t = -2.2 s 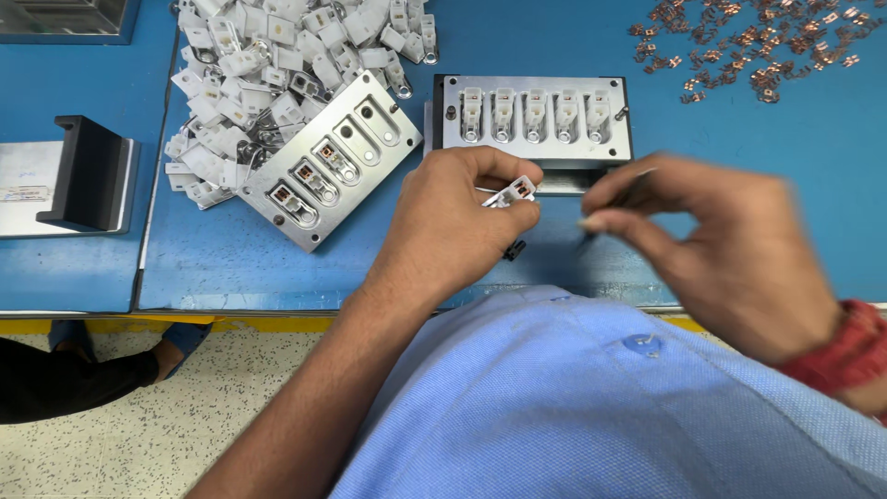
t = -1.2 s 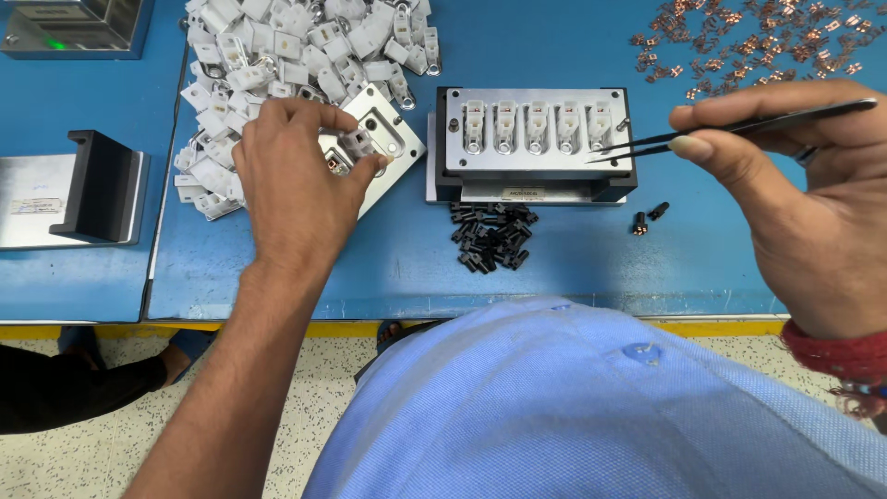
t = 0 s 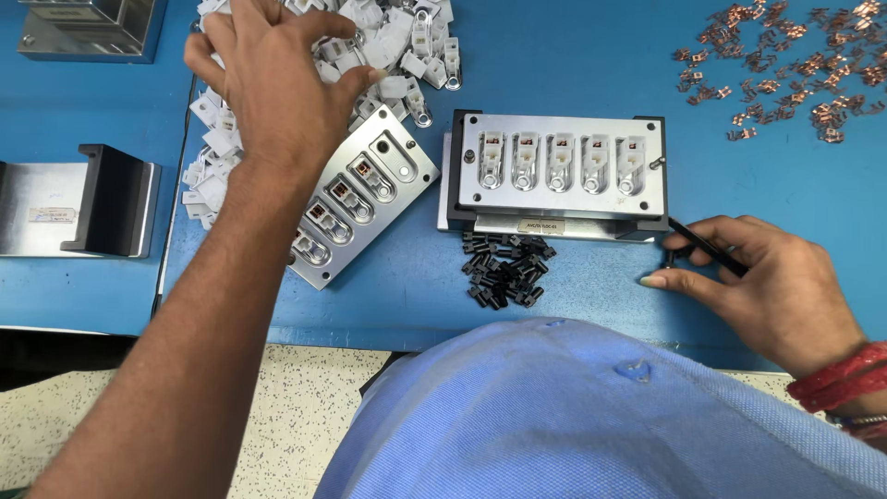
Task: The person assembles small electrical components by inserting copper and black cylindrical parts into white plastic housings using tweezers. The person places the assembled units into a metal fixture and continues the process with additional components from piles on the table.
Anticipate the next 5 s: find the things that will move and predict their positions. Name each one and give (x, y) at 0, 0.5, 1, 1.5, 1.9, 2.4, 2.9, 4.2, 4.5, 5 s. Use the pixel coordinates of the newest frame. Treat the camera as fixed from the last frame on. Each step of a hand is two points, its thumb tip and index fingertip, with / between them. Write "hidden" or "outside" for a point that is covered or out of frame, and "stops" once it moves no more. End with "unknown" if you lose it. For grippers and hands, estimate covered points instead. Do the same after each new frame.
black tweezers: (707, 247) (709, 249) (700, 147) (618, 173) (653, 251) (725, 277) (668, 305) (765, 274) (750, 276) (699, 276)
five-slot metal fixture plate: (356, 197) (356, 197) (356, 197) (356, 197) (356, 197) (356, 197) (356, 197) (356, 197) (365, 207) (347, 220)
white plastic housing with metal tab: hidden hidden (483, 179) (544, 221) (561, 258) (553, 267) (524, 270) (403, 152) (402, 151) (393, 159)
small black cylindrical part: (669, 258) (652, 225) (629, 181) (544, 201) (576, 263) hidden hidden hidden hidden hidden
left hand: (379, 79)/(344, 36) (403, 99)/(393, 69) (464, 140)/(500, 124) (528, 189)/(565, 166) (562, 228)/(595, 214) (592, 288)/(586, 245) (542, 290)/(559, 249) (413, 175)/(337, 103) (402, 237)/(312, 156) (394, 244)/(311, 157)
right hand: (655, 285)/(680, 251) (666, 259)/(678, 247) (661, 174)/(649, 169) (579, 196)/(568, 182) (603, 271)/(611, 249) (666, 294)/(681, 268) (599, 309)/(610, 291) (685, 278)/(697, 246) (681, 287)/(697, 256) (643, 293)/(656, 259)

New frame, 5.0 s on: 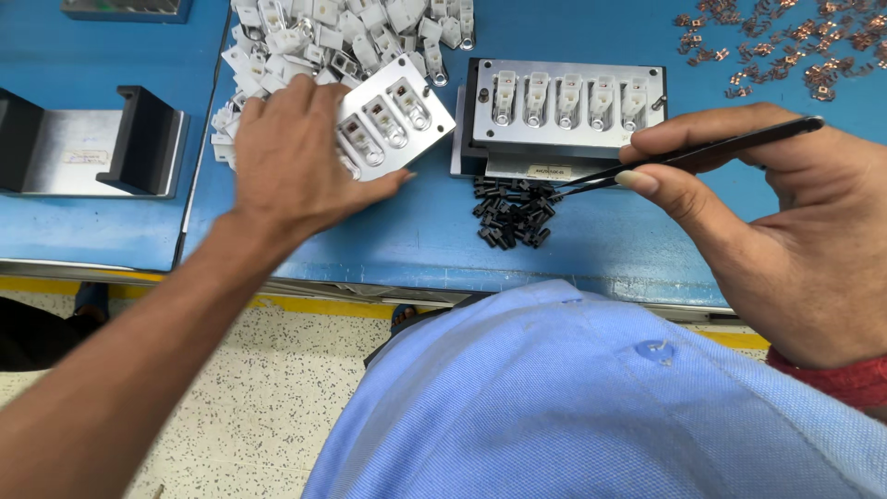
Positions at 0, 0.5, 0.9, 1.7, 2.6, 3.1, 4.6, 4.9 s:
black tweezers: (689, 152) (736, 175) (728, 170) (716, 172) (730, 186) (872, 103) (665, 197) (700, 244)
five-slot metal fixture plate: (367, 134) (2, 123) (25, 110) (30, 127) (59, 119) stops
white plastic housing with metal tab: (409, 104) (43, 115) (68, 108) (79, 124) hidden hidden hidden hidden
left hand: (406, 187)/(334, 99) (114, 190)/(80, 98) (134, 167)/(101, 94) (124, 146)/(109, 96) (531, 266)/(559, 215) (543, 254)/(546, 218) (593, 181)/(596, 216) (580, 245)/(554, 236)
right hand: (638, 176)/(650, 142) (679, 194)/(698, 156) (668, 187)/(688, 154) (660, 189)/(677, 159) (730, 208)/(716, 199) (868, 127)/(882, 118) (603, 217)/(618, 188) (638, 274)/(654, 244)

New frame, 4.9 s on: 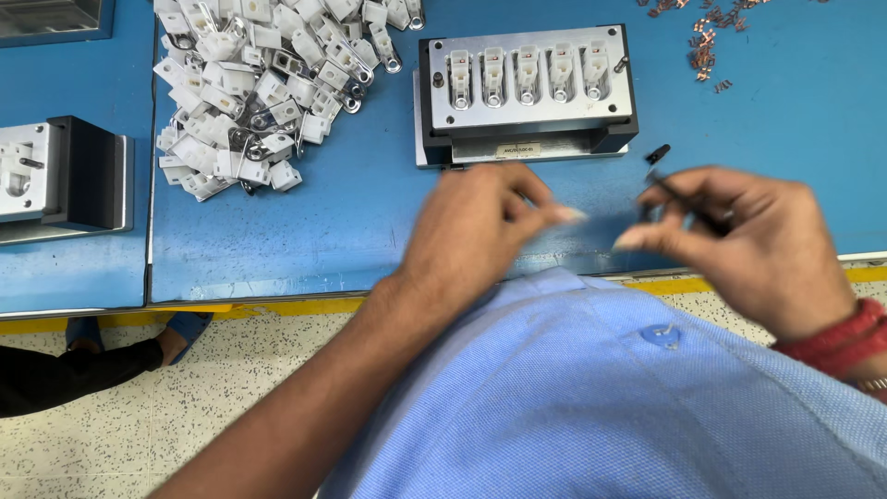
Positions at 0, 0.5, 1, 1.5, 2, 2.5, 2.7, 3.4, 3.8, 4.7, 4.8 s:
black tweezers: (689, 204) (766, 82) (650, 164) (619, 227) (766, 113) (719, 46) (796, 17) (745, 55) (684, 129) (636, 217) (666, 174)
small black cylindrical part: (643, 215) (651, 196) stops
small black cylindrical part: hidden hidden (537, 179) (581, 191) (628, 204) stops
left hand: (571, 223)/(543, 219) (506, 189)/(487, 180) (527, 161)/(528, 178) (593, 234)/(573, 205) (512, 220)/(514, 213) (506, 214)/(505, 214) (509, 216)/(515, 206) (558, 167)/(563, 183) (538, 167)/(548, 176) (574, 232)/(548, 212) (534, 220)/(508, 186)
right hand: (633, 243)/(644, 210) (712, 101)/(743, 90) (611, 190)/(609, 165) (592, 267)/(566, 230) (706, 139)/(741, 124) (666, 71)/(704, 73) (743, 53)/(742, 45) (696, 86)/(726, 70) (633, 161)/(635, 137) (588, 257)/(581, 218) (616, 206)/(628, 166)

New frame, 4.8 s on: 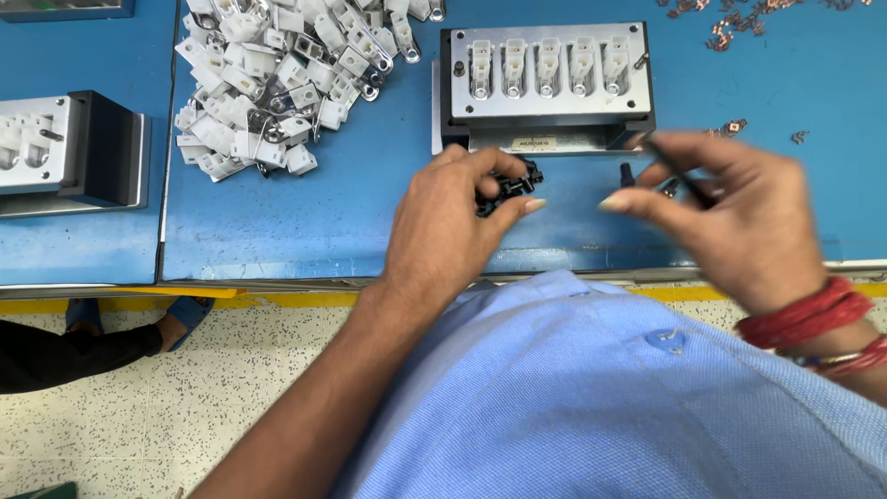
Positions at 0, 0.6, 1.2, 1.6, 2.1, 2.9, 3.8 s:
black tweezers: (676, 173) (734, 124) (645, 137) (632, 197) (859, 142) (661, 189) (655, 148)
small black cylindrical part: hidden hidden (563, 158) (584, 167) (613, 180) stops
left hand: (540, 213)/(516, 179) (548, 142)/(527, 167) (552, 133)/(567, 166) (609, 199)/(578, 183) (493, 214)/(465, 203) (518, 229)/(514, 220) (571, 152)/(587, 168)
right hand: (624, 203)/(638, 164) (701, 154)/(733, 123) (587, 156)/(594, 96) (591, 237)/(575, 203) (796, 166)/(827, 145) (616, 216)/(619, 196) (615, 165)/(611, 142)

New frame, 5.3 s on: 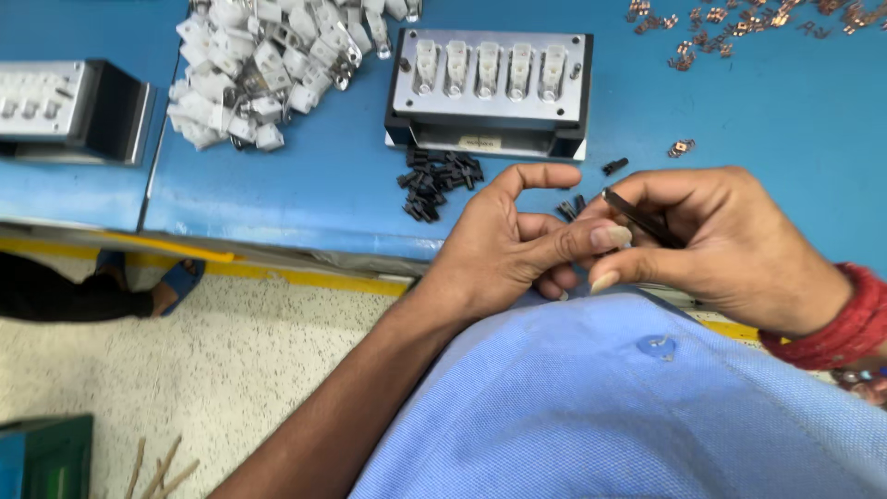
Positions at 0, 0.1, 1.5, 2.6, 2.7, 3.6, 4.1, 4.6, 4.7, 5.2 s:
black tweezers: (642, 219) (631, 209) (774, 148) (620, 234) (624, 209) (704, 194) (677, 236) (651, 156) (646, 155) (780, 89)
small black cylindrical part: hidden (583, 211) (602, 178) stops
small black cylindrical part: hidden hidden hidden hidden hidden (644, 221) (622, 206) (606, 194) (603, 192) (603, 211)
left hand: (605, 230)/(573, 186) (549, 219)/(519, 190) (494, 223)/(467, 207) (579, 247)/(570, 224) (550, 233)/(517, 202) (631, 227)/(623, 205) (635, 285)/(623, 243) (461, 201)/(441, 172) (461, 192)/(445, 170) (468, 192)/(441, 176)
right hand: (609, 275)/(588, 229) (587, 242)/(589, 200) (730, 189)/(736, 149) (570, 275)/(561, 237) (582, 250)/(593, 214) (671, 232)/(655, 201) (642, 301)/(617, 261) (603, 196)/(628, 166) (608, 199)/(631, 165) (740, 104)/(777, 88)

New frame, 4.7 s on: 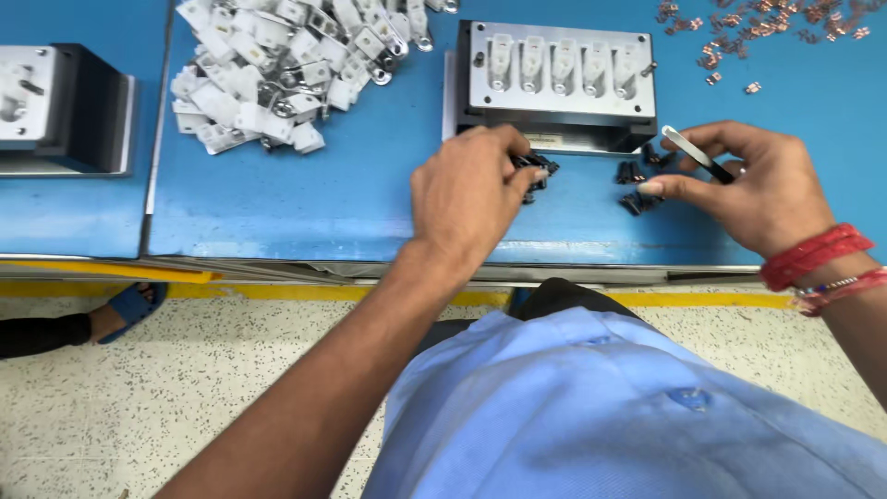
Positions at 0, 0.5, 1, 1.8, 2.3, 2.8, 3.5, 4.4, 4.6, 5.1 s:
black tweezers: (697, 154) (794, 109) (820, 245) (661, 255) (737, 161) (753, 100) (717, 197) (726, 95) (746, 87) (744, 92)
small black cylindrical part: (651, 186) (657, 205) stops
small black cylindrical part: hidden hidden hidden (623, 247) (690, 216) stops
left hand: (541, 175)/(522, 153) (544, 176)/(514, 159) (681, 222)/(663, 225) (584, 249)/(560, 220) (547, 175)/(537, 165) (638, 156)/(617, 168) (685, 219)/(634, 210) (554, 206)/(543, 200) (559, 201)/(551, 178) (604, 217)/(580, 196)
right hand: (660, 192)/(678, 162) (761, 118)/(789, 108) (769, 253)/(768, 231) (627, 276)/(626, 250) (702, 166)/(720, 166) (719, 119)/(724, 112) (701, 234)/(685, 213) (741, 109)/(747, 101) (761, 100)/(761, 90) (706, 121)/(722, 111)

